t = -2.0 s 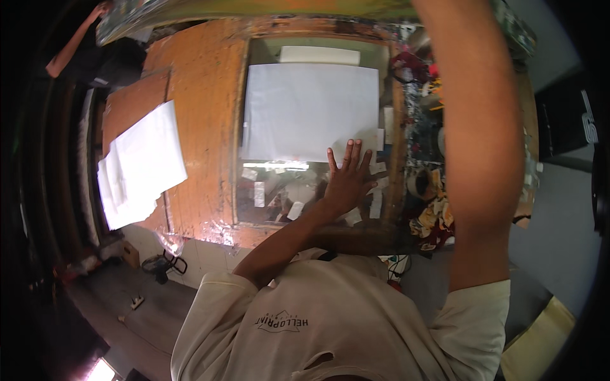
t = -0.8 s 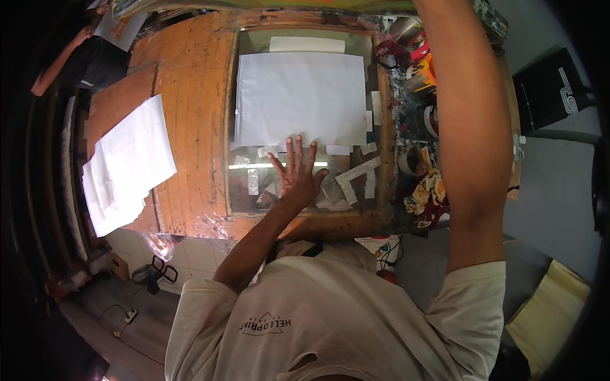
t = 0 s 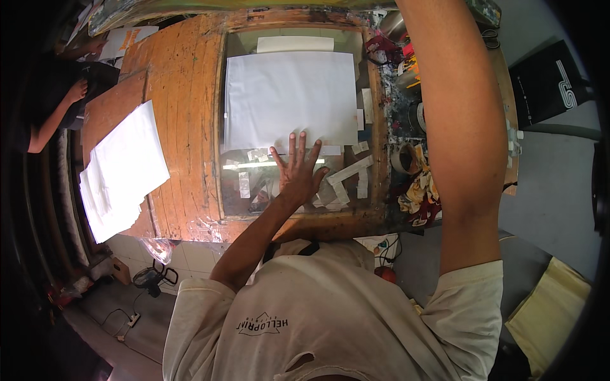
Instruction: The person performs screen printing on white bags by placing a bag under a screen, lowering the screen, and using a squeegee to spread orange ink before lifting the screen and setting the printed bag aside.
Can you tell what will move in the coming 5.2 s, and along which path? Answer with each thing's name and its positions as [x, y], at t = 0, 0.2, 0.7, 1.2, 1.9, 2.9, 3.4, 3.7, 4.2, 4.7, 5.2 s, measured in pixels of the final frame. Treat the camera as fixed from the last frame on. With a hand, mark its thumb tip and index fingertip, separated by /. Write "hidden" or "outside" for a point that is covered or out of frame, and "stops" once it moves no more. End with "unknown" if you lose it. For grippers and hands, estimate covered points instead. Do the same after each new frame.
hinged printing screen with orange ink: [276, 4] [278, 3] outside outside [288, 89] [288, 83] [284, 83] [273, 72] outside outside outside
wooden squeegee: hidden hidden hidden hidden [292, 136] [308, 26] [297, 108] [283, 131] outside outside outside
white bag: [291, 99] [291, 99] [290, 99] [289, 100] hidden hidden hidden hidden [294, 100] [189, 99] [135, 107]
right hand: outside outside outside outside [296, 140]/[279, 117] [308, 34]/[296, 12] [301, 111]/[277, 89] [277, 143]/[271, 102] outside outside outside

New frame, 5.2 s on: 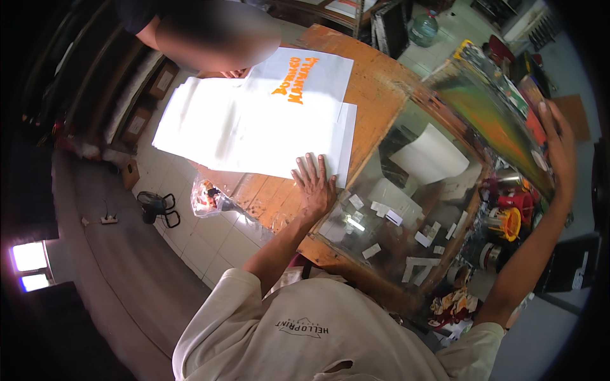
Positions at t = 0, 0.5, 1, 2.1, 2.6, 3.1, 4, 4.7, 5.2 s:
hinged printing screen with orange ink: [496, 119] [495, 119] [509, 139] [514, 156] [506, 155] [511, 175] [433, 180] [428, 176] [427, 174]
wooden squeegee: [536, 100] [530, 106] hidden hidden hidden hidden [414, 219] [435, 166] [465, 142]
white bag: [291, 138] [308, 137] [407, 165] hidden [428, 187] [426, 187] hidden hidden hidden
left hand: [331, 176]/[318, 155] [349, 172]/[345, 167] [417, 218]/[420, 191] unknown
right hand: [544, 106]/[548, 103] [533, 107]/[534, 102] [536, 111]/[530, 126] [541, 127]/[530, 122] [533, 124]/[525, 122] [543, 123]/[530, 128] [412, 219]/[418, 198] [434, 169]/[438, 145] [463, 147]/[468, 126]

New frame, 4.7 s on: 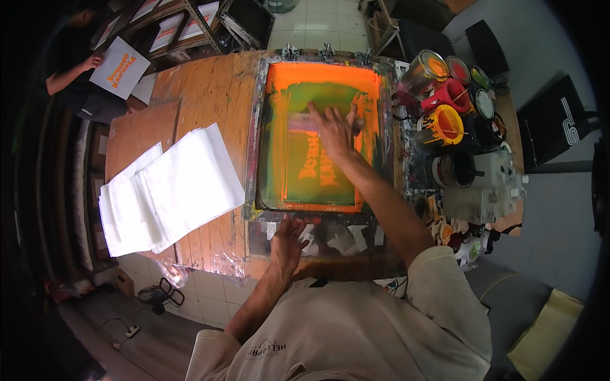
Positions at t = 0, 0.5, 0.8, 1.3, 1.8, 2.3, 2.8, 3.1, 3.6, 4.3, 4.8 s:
hinged printing screen with orange ink: [320, 138] [317, 137] [317, 137] [313, 138] [291, 56] [308, 31] [316, 46] [298, 47] [302, 51] [347, 65] [345, 59]
wooden squeegee: [324, 123] [345, 77] [326, 114] [322, 187] [335, 76] outside outside outside hidden hidden hidden
white bag: hidden hidden hidden hidden [321, 150] [206, 143] [92, 94] stops
white bag: hidden hidden hidden hidden hidden hidden [178, 192] [179, 193] [277, 151] [319, 151] [325, 151]
left hand: [283, 216]/[295, 220] [287, 222]/[293, 226] [287, 221]/[293, 223] [278, 216]/[285, 208] [265, 155]/[259, 156] [161, 158]/[146, 159] [243, 188]/[237, 186] [242, 184]/[238, 188] [336, 186]/[325, 160] [368, 213]/[364, 183] [377, 215]/[373, 185]
right hand: [326, 125]/[312, 102] [347, 83]/[338, 60] [330, 118]/[311, 97] [311, 199]/[316, 161] outside/[337, 28] outside outside outside outside/[335, 18] [328, 8]/[343, 10] [326, 9]/[333, 15]

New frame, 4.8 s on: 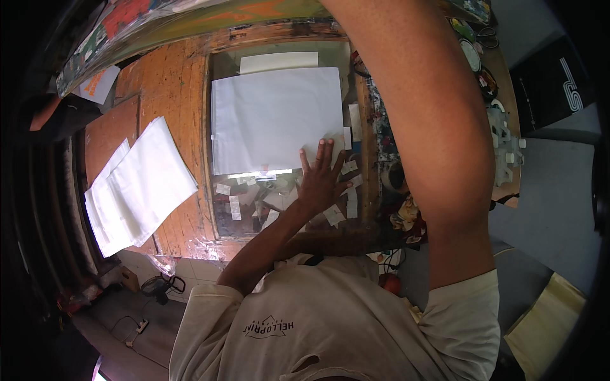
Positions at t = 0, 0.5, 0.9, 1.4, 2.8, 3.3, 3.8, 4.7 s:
hinged printing screen with orange ink: [229, 14] [221, 40] [234, 43] [211, 35] [275, 106] [269, 108] [237, 81] outside
wooden squeegee: hidden hidden hidden hidden [279, 56] [281, 156] [220, 95] outside
white bag: [277, 120] [277, 120] [276, 121] [275, 119] hidden hidden [110, 139] [110, 139]
left hand: [351, 184]/[343, 151] [319, 193]/[302, 164] [303, 193]/[283, 167] [295, 192]/[279, 161] [246, 196]/[260, 199] [244, 200]/[253, 202] [202, 159]/[211, 143] [160, 170]/[148, 171]
right hand: outside outside outside outside [279, 64]/[264, 38] [292, 163]/[267, 134] [203, 120]/[216, 59] outside

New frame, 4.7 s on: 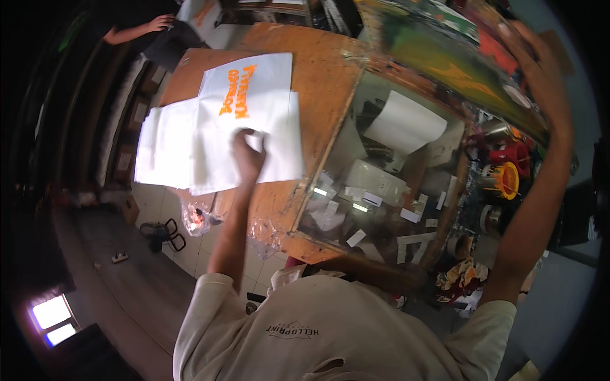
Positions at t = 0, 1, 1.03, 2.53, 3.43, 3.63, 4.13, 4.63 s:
hinged printing screen with orange ink: [457, 59] [483, 100] [487, 104] [487, 116] [465, 122] [476, 122] [410, 148] [402, 146]
wooden squeegee: [500, 27] hidden hidden hidden [454, 85] [465, 86] [412, 167] [412, 95]
white bag: hidden [388, 148] [389, 150] [394, 157] [397, 157] [397, 157] hidden hidden
left hand: [262, 137]/[251, 131] [409, 210]/[415, 186] [410, 213]/[416, 190] [400, 232]/[401, 204] [402, 229]/[405, 202] [400, 229]/[404, 204] [343, 210]/[359, 214] [347, 215]/[355, 220]
right hand: [500, 28]/[508, 24] [506, 56]/[499, 66] [510, 64]/[501, 70] [510, 53]/[499, 70] [476, 85]/[480, 88] [489, 84]/[483, 84] [417, 176]/[418, 151] [411, 102]/[403, 80]

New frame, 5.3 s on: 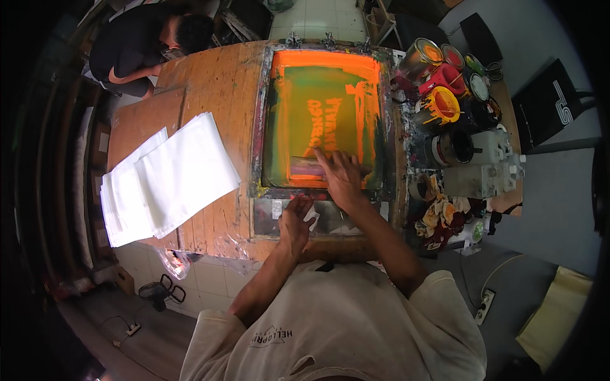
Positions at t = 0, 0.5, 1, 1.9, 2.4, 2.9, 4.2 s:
hinged printing screen with orange ink: [324, 122] [323, 120] [321, 120] [324, 97] [313, 18] [298, 16] [352, 33]
wooden squeegee: [328, 169] [327, 119] [345, 65] [328, 134] outside outside hidden
white bag: hidden hidden hidden hidden [326, 114] [170, 141] [192, 117]
left hand: [295, 197]/[303, 196] [294, 199]/[301, 201] [293, 201]/[302, 205] [284, 172]/[294, 168] [275, 129]/[266, 130] [166, 157]/[154, 154] [359, 185]/[357, 159]
right hand: [327, 171]/[316, 148] [328, 122]/[314, 99] [345, 72]/[335, 50] [313, 141]/[323, 102] outside/[351, 4] outside outside/[348, 2]

